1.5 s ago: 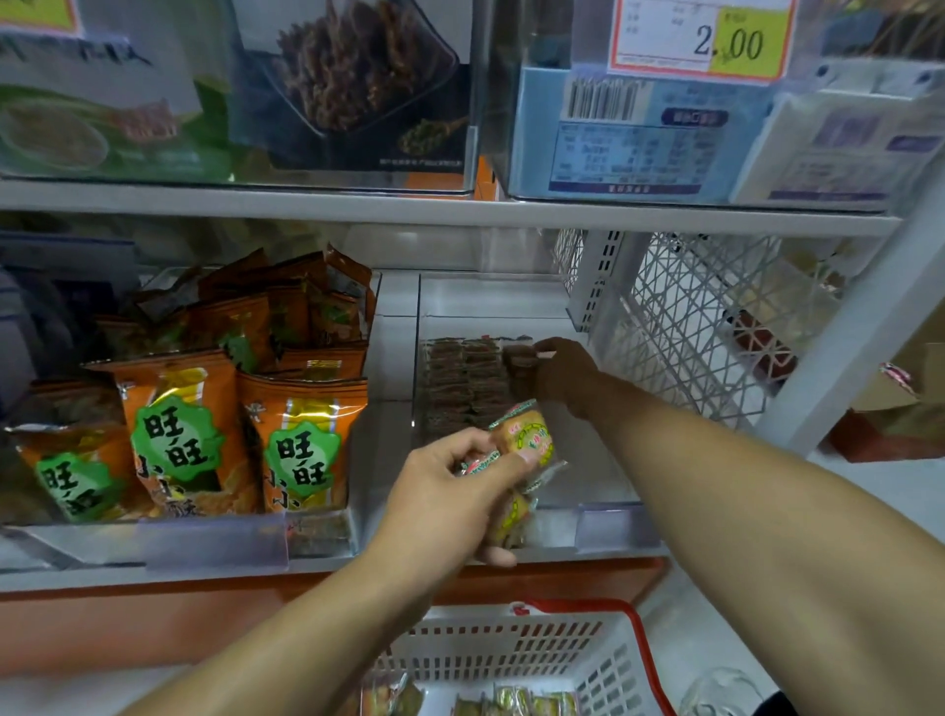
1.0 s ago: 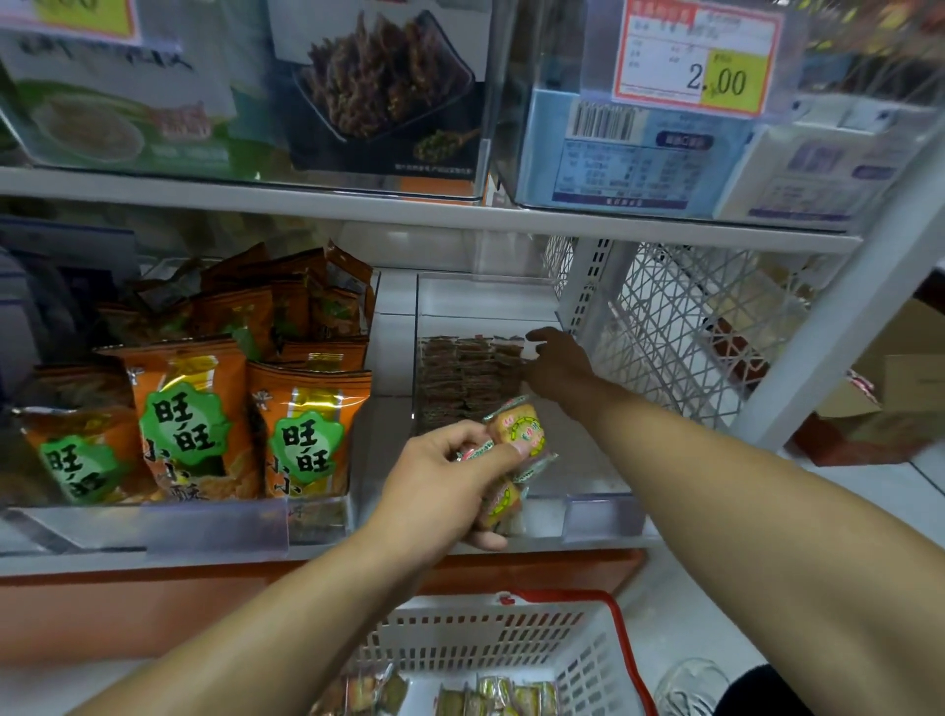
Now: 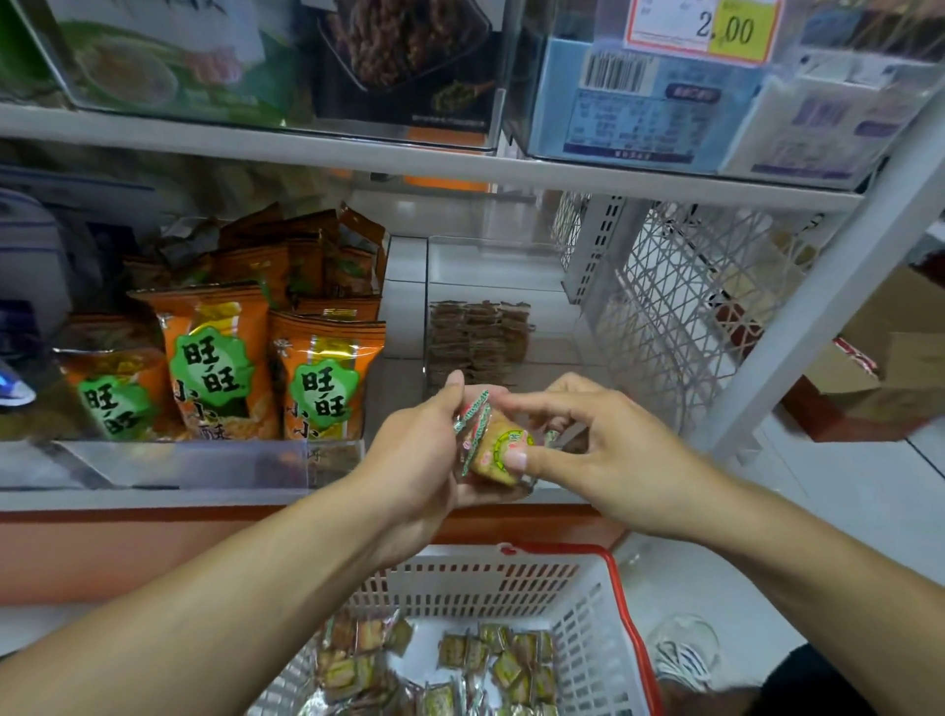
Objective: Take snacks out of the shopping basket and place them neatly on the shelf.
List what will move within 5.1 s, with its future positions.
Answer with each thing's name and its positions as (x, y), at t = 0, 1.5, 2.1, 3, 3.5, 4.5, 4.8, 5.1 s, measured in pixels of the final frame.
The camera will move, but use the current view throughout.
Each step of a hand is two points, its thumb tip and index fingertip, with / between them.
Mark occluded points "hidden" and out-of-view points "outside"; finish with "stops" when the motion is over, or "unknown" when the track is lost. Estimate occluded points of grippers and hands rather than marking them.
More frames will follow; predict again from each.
bunch of wrapped square snacks: (496, 441) (524, 395) (505, 427) (549, 384) (507, 414) (511, 378) (519, 373) (513, 379)
left hand: (458, 376)/(510, 401) (497, 387)/(494, 373) (470, 399)/(494, 386) (471, 444)/(489, 407) (442, 434)/(479, 360) (462, 378)/(459, 360) (487, 418)/(482, 367) (552, 423)/(486, 371)
right hand: (505, 454)/(488, 397) (565, 437)/(538, 383) (547, 444)/(533, 377) (582, 377)/(522, 368) (539, 431)/(492, 400) (541, 380)/(489, 367) (547, 371)/(493, 363) (539, 380)/(481, 386)

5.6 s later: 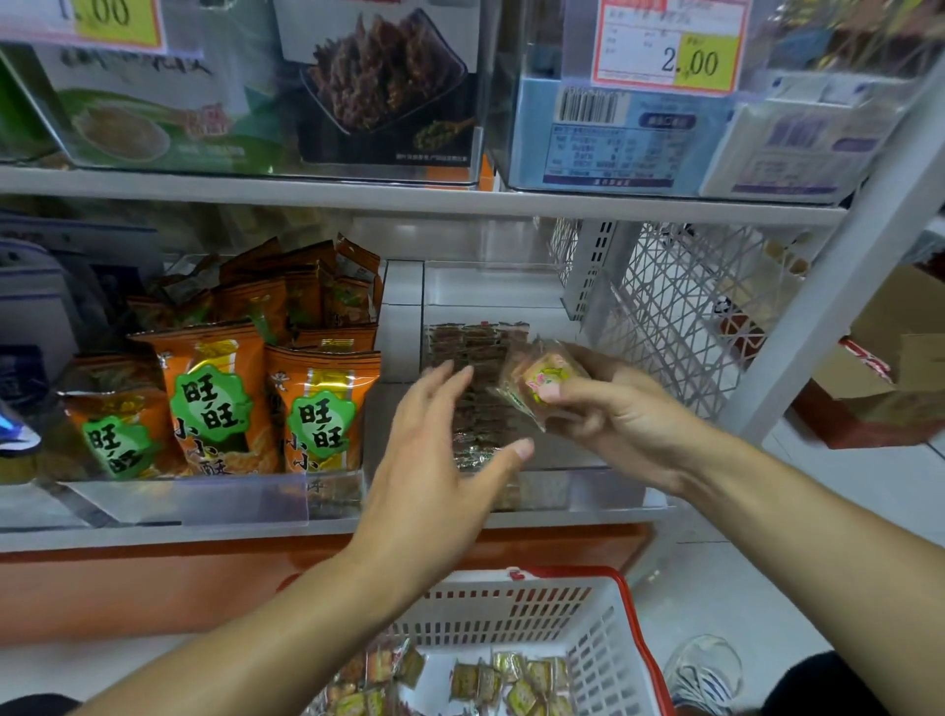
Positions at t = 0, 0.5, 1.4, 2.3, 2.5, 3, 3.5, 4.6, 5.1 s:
bunch of wrapped square snacks: (537, 379) (529, 369) (523, 371) (518, 381) stops
stack of yellow-label wrapped snacks: hidden hidden hidden hidden hidden hidden hidden (483, 643) (457, 559)
left hand: (528, 435)/(471, 357) (515, 455)/(460, 353) (456, 429)/(442, 334) (455, 439)/(434, 364) (471, 472)/(418, 373) outside outside/(403, 703) (471, 607)/(498, 622) (454, 495)/(483, 519)
right hand: (534, 399)/(521, 360) (526, 388)/(528, 355) (504, 384)/(499, 363) (536, 399)/(537, 361) (540, 376)/(529, 335) outside outside/(432, 706) (498, 703)/(483, 646) (466, 585)/(442, 525)

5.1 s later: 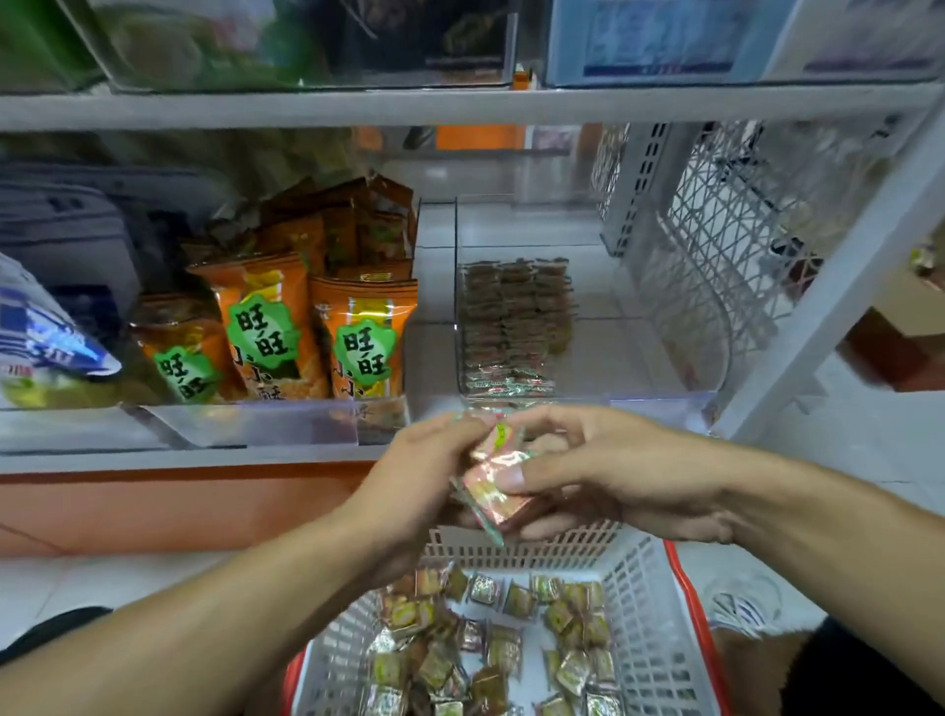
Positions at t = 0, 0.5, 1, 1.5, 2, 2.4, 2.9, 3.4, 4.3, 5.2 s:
stack of yellow-label wrapped snacks: (498, 472) (533, 369) (524, 371) (528, 364) (524, 376) (544, 374) (546, 378) (584, 316) (565, 335) (559, 329)
few wrapped square snacks: hidden (493, 458) (496, 462) (475, 430) (470, 404) (483, 405) (481, 443) (500, 412) (517, 424) (524, 373)
left hand: (493, 416)/(521, 439) (495, 389)/(544, 398) (506, 356)/(548, 390) (513, 397)/(519, 391) (489, 365)/(509, 374) (520, 368)/(504, 373) (512, 383)/(537, 384) (526, 358)/(530, 357) (546, 377)/(543, 382) (504, 380)/(491, 324)
right hand: (506, 488)/(482, 441) (520, 422)/(527, 331) (521, 418)/(504, 349) (552, 358)/(563, 283) (547, 388)/(500, 366) (562, 396)/(508, 374) (577, 388)/(519, 375) (584, 357)/(551, 305) (564, 364)/(572, 292) (533, 383)/(524, 364)

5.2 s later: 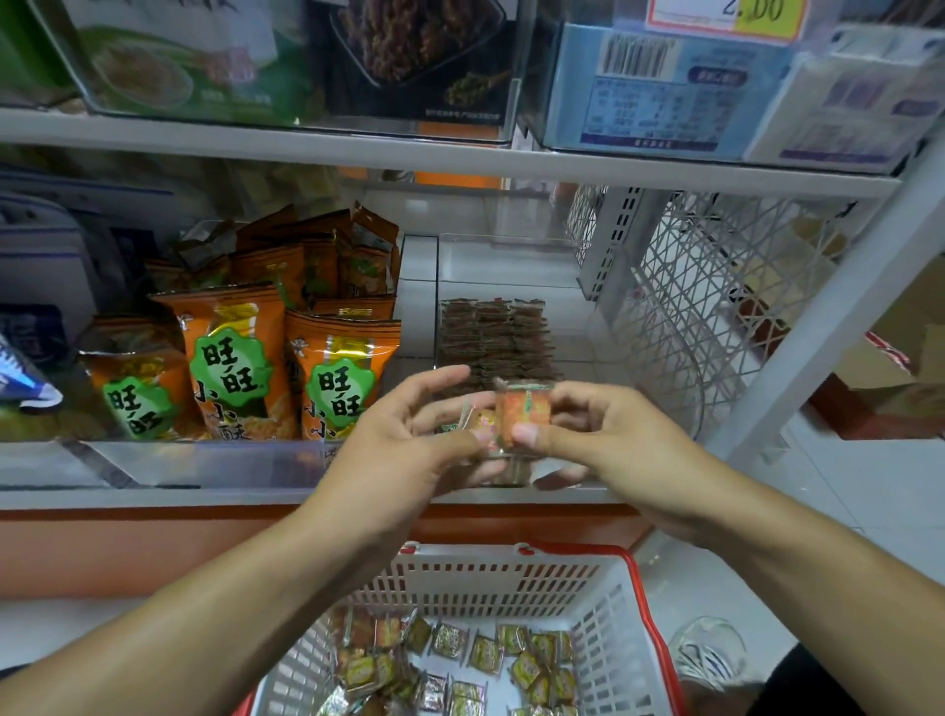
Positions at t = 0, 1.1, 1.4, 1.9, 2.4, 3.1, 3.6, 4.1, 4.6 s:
few wrapped square snacks: (506, 422) (523, 434) (531, 405) (572, 416) (553, 416) (540, 430) hidden hidden hidden
left hand: (486, 430)/(475, 370) (513, 435)/(506, 384) (523, 418)/(515, 363) (532, 507)/(537, 400) (532, 515)/(537, 403) (478, 648)/(488, 607) outside/(411, 708) outside outside
right hand: (517, 435)/(507, 413) (512, 483)/(529, 384) (547, 434)/(528, 381) (563, 429)/(564, 404) (549, 426)/(556, 420) (512, 507)/(521, 513) outside/(515, 662) outside/(494, 707) outside

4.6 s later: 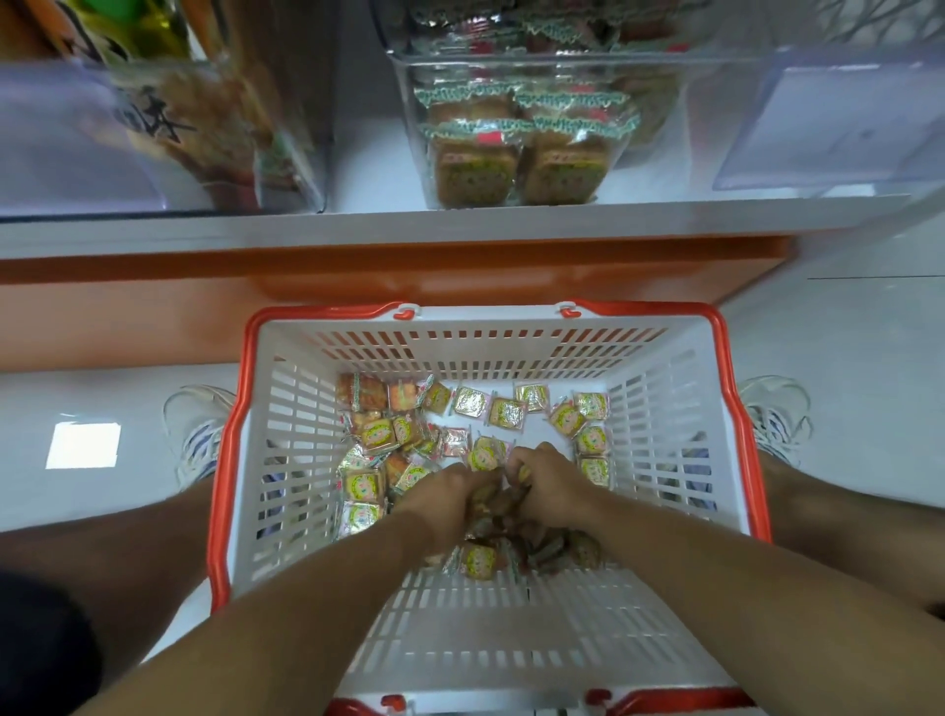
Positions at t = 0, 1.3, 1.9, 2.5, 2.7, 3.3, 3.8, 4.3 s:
yellow-label wrapped snack packets: hidden outside hidden (777, 106) (712, 198) outside (655, 132) hidden
orange wrapped square snack: hidden hidden (622, 217) (615, 297) (595, 325) (554, 198) (578, 207) (643, 144)
handful of wrapped square snacks: (496, 502) (601, 274) (544, 193) (560, 222) (552, 274) (528, 180) (541, 175) (531, 112)

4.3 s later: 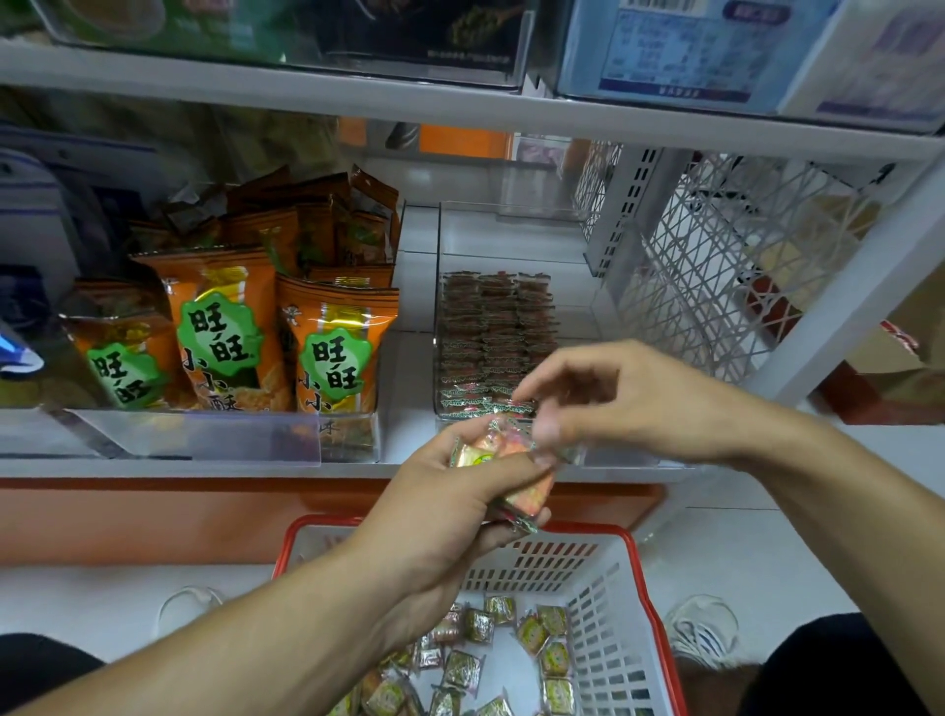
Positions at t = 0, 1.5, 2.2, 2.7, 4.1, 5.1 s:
orange wrapped square snack: (523, 475) (558, 395) (558, 407) (553, 407) hidden hidden
handful of wrapped square snacks: (490, 464) (483, 455) (483, 459) (482, 458) (517, 414) (506, 395)
left hand: (558, 473)/(518, 414) (506, 405)/(502, 396) (496, 405)/(503, 404) (478, 393)/(504, 409) (469, 379)/(496, 381) (483, 405)/(453, 344)
right hand: (526, 431)/(514, 402) (567, 401)/(571, 382) (566, 408)/(574, 402) (555, 406)/(580, 396) (538, 455)/(537, 399) (564, 445)/(549, 365)

